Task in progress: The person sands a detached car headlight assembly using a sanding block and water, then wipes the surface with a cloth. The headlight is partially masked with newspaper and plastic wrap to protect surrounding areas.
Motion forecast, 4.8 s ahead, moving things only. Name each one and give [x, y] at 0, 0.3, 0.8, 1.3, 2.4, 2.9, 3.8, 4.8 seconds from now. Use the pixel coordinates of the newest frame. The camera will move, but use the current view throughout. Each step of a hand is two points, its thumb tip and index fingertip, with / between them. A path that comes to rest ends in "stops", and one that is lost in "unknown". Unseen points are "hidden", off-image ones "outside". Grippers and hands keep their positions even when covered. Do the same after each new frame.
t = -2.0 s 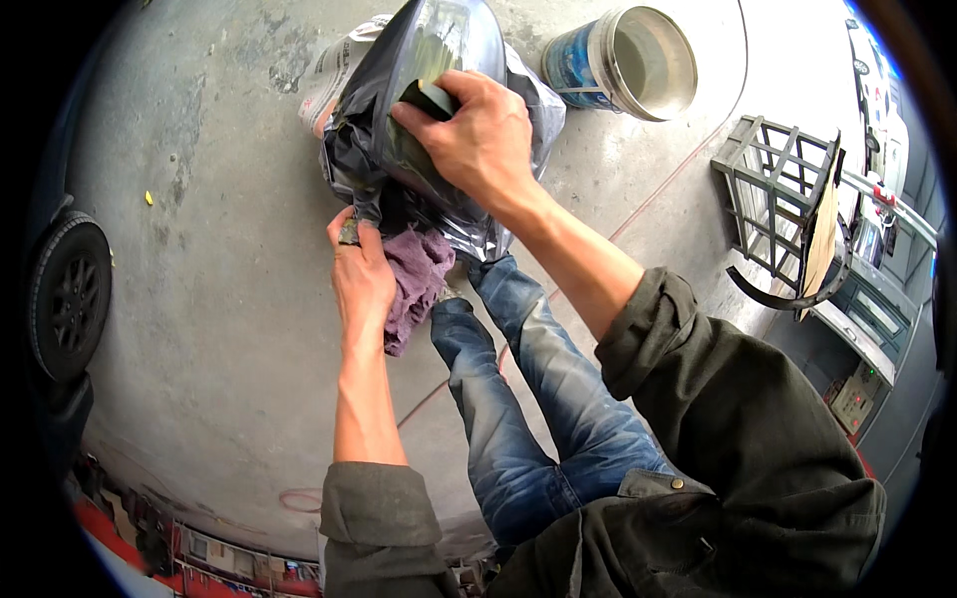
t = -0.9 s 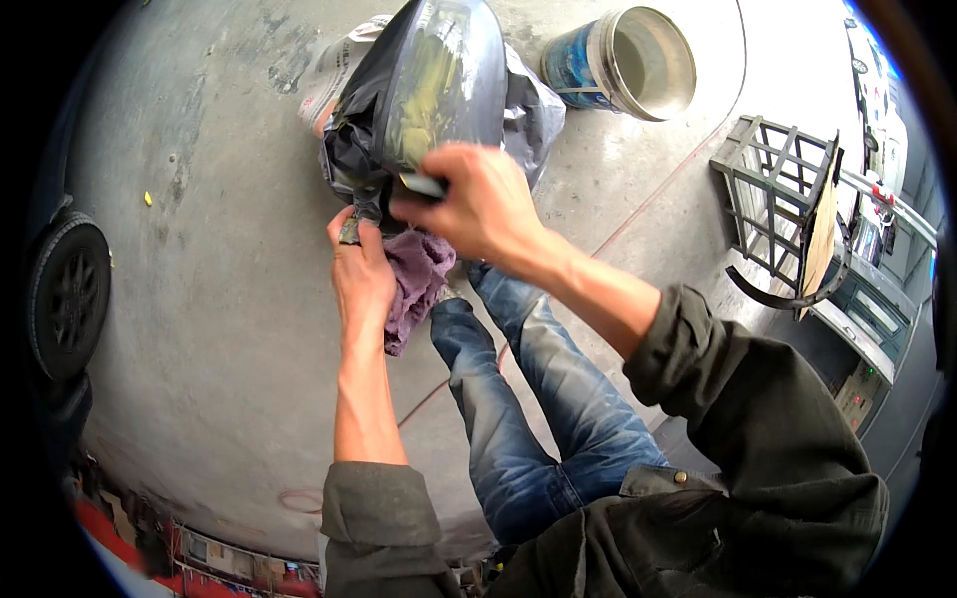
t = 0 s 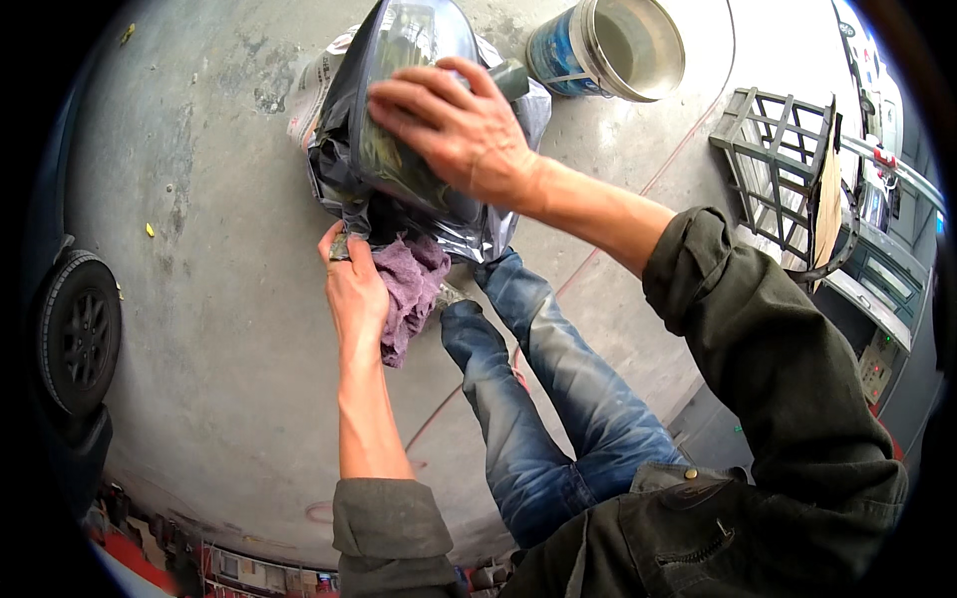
dark sandpaper sheet: [501, 81] [500, 89] [484, 66] [495, 24] [501, 221] [370, 215] [393, 240] [387, 218]
purple cloth: [410, 287] [410, 289] [411, 287] [411, 289] [403, 295] [403, 300] stops
right hand: [414, 135]/[378, 108] [410, 165]/[379, 146] [414, 144]/[376, 128] [415, 65]/[378, 43] [495, 233]/[482, 205] [391, 202]/[364, 133] [411, 228]/[359, 175] [412, 210]/[374, 145]

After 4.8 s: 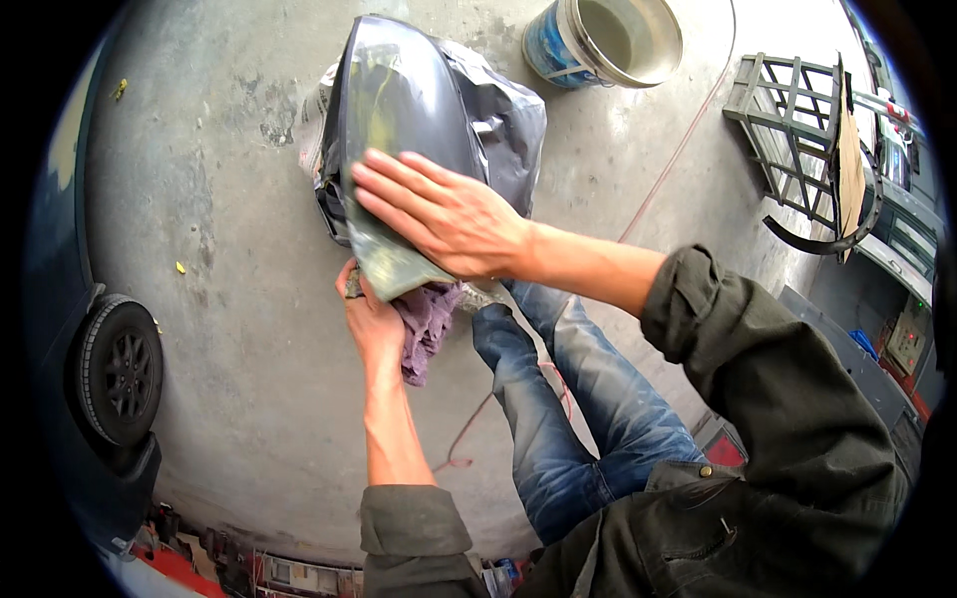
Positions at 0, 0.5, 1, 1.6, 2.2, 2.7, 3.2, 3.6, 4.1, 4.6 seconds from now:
dark sandpaper sheet: [389, 254] [361, 213] [365, 210] [477, 263] [406, 258] [360, 179] [374, 256] [524, 196] [387, 44] [380, 46]
left hand: [362, 269]/[354, 257] [363, 271]/[355, 258] [357, 273]/[351, 261] [356, 276]/[349, 264] [363, 274]/[355, 260] [357, 285]/[346, 271] [360, 282]/[349, 269] [368, 278]/[362, 266] [366, 288]/[356, 272] [370, 286]/[359, 270]
right hand: [412, 243]/[366, 188] [394, 205]/[371, 133] [394, 214]/[379, 134] [488, 293]/[477, 221] [429, 254]/[412, 190] [386, 170]/[345, 111] [400, 242]/[351, 186] [521, 222]/[478, 175] [372, 55]/[395, 42] [366, 58]/[380, 47]

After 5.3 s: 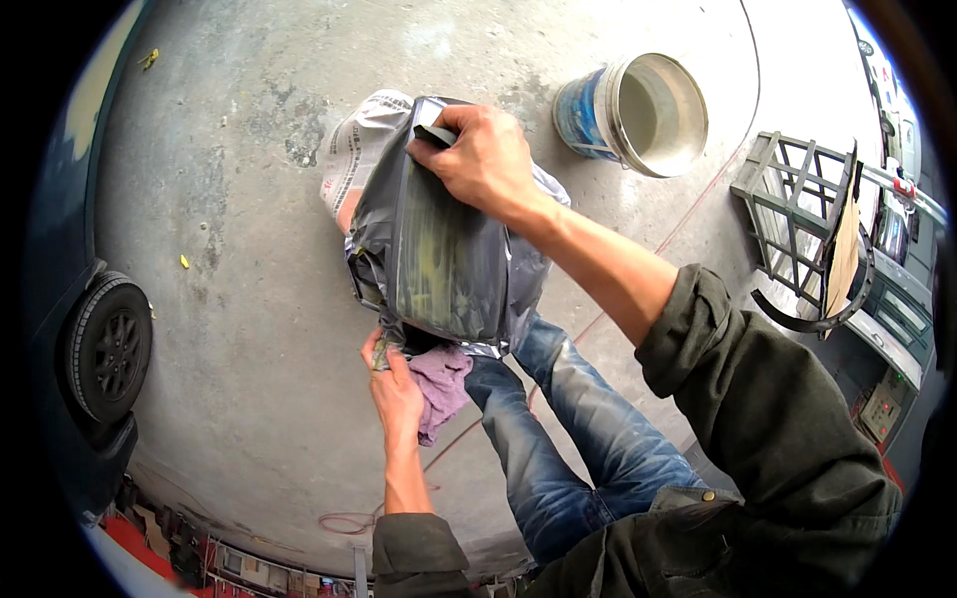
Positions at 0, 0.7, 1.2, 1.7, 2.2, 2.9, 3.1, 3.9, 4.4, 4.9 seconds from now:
dark sandpaper sheet: [434, 136] [445, 115] [439, 182] [447, 230] [451, 269] [463, 203] [449, 142] [430, 256] [439, 200] [439, 298]
right hand: [417, 142]/[430, 132] [422, 131]/[446, 126] [420, 192]/[432, 124] [431, 246]/[429, 164] [436, 281]/[415, 204] [430, 230]/[452, 199] [424, 163]/[454, 152] [402, 272]/[430, 261] [407, 223]/[440, 211] [415, 308]/[447, 299]

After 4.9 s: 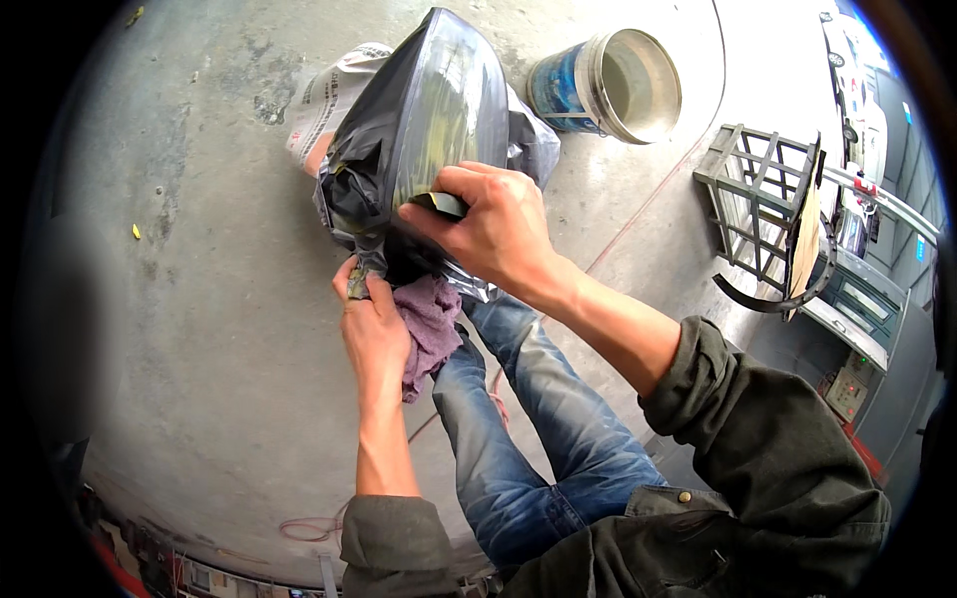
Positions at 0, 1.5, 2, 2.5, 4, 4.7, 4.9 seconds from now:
dark sandpaper sheet: [440, 205] [438, 172] [424, 148] [455, 202] [479, 220] [671, 98] [633, 93]
purple cloth: [426, 326] [427, 319] [424, 319] [423, 318] [408, 332] [396, 342] [404, 364]
left hand: [368, 273]/[356, 259] [369, 263]/[364, 260] [366, 264]/[355, 257] [367, 265]/[350, 251] [353, 280]/[338, 265] [348, 291]/[309, 284] [356, 338]/[318, 330]
right hand: [411, 215]/[448, 208] [410, 203]/[438, 175] [399, 177]/[429, 158] [428, 227]/[456, 200] [446, 244]/[487, 224] [696, 93]/[719, 101] [620, 186]/[619, 171]

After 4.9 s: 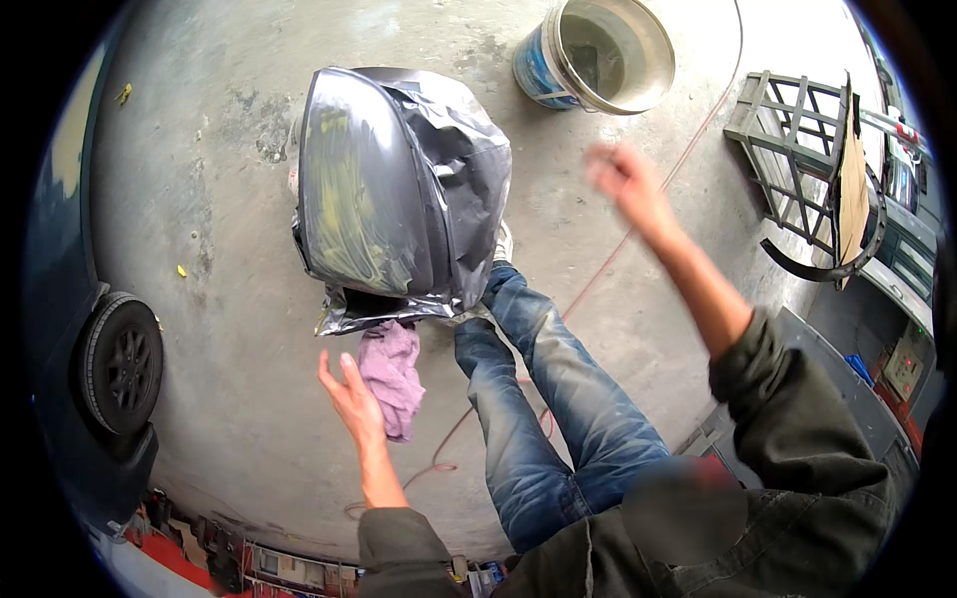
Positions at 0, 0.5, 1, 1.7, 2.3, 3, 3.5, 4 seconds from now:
purple cloth: [392, 374] [483, 340] [406, 235] [312, 139] [421, 253] [504, 388] [516, 384] [527, 333]
left hand: [343, 358]/[321, 350] [383, 378]/[376, 362] [331, 315]/[325, 308] [335, 321]/[331, 313] [337, 307]/[333, 300] [472, 418]/[456, 377] [542, 448]/[533, 408] [374, 285]/[341, 241]
right hand: [587, 175]/[589, 157] [501, 321]/[486, 311] [404, 310]/[411, 241] [320, 223]/[290, 177] [431, 316]/[421, 309] [519, 356]/[484, 344] [529, 363]/[500, 347] [538, 310]/[515, 296]

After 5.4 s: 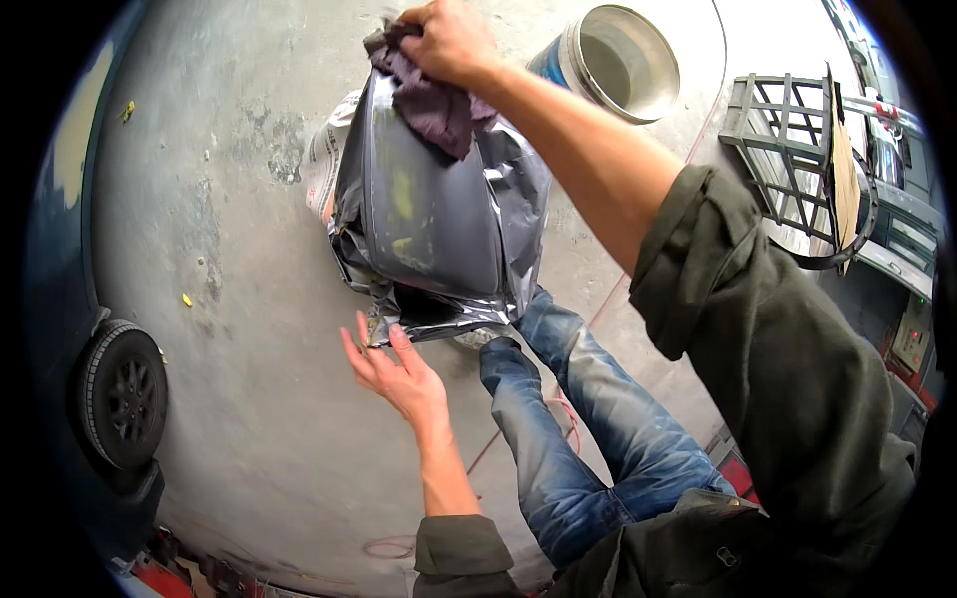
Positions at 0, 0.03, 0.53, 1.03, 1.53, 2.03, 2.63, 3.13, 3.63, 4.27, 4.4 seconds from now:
dark sandpaper sheet: hidden hidden hidden hidden hidden hidden [635, 71] [628, 61] [653, 111] [679, 66] [699, 114]
purple cloth: [429, 90] [433, 93] [494, 291] [646, 258] [676, 267] [705, 260] [730, 259] [741, 256] stops
left hand: [398, 328]/[368, 315] [400, 327]/[370, 313] [389, 331]/[343, 323] [648, 259]/[621, 258] [680, 272]/[663, 272] [710, 261]/[701, 265] [735, 259]/[721, 262] [746, 250]/[728, 256] [745, 240]/[728, 243] [744, 247]/[724, 252] [744, 244]/[725, 251]
right hand: [399, 53]/[383, 43] [404, 50]/[389, 43] [506, 331]/[491, 324] [658, 212]/[627, 223] [599, 95]/[598, 86] [572, 143]/[568, 138] [625, 57]/[621, 61] [631, 56]/[629, 50] [657, 116]/[652, 115] [682, 62]/[673, 62] [689, 104]/[683, 108]

